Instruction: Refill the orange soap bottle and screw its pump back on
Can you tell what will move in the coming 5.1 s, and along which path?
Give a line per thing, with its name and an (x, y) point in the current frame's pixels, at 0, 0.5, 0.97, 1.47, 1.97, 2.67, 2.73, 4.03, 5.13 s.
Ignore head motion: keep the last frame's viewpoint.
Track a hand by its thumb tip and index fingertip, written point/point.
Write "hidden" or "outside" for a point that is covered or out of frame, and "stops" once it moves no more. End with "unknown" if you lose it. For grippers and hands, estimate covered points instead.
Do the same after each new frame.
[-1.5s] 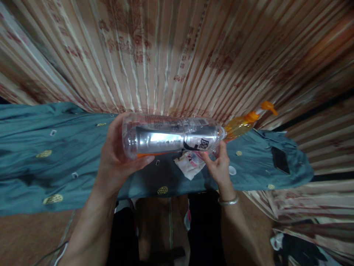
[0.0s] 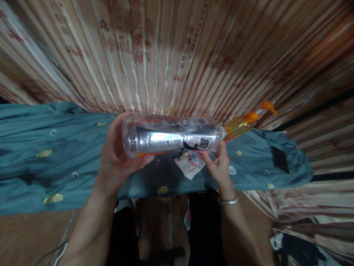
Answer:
large clear refill bottle with silver label: (170, 135) (169, 135) (170, 135) (170, 137) (171, 138) (170, 139) (169, 139) (166, 140) (162, 139)
left hand: (156, 163)/(133, 113) (157, 164)/(132, 114) (155, 161)/(133, 116) (156, 158)/(134, 116) (158, 156)/(134, 116) (155, 155)/(135, 122) (154, 154)/(135, 122) (146, 153)/(132, 124) (142, 153)/(127, 120)

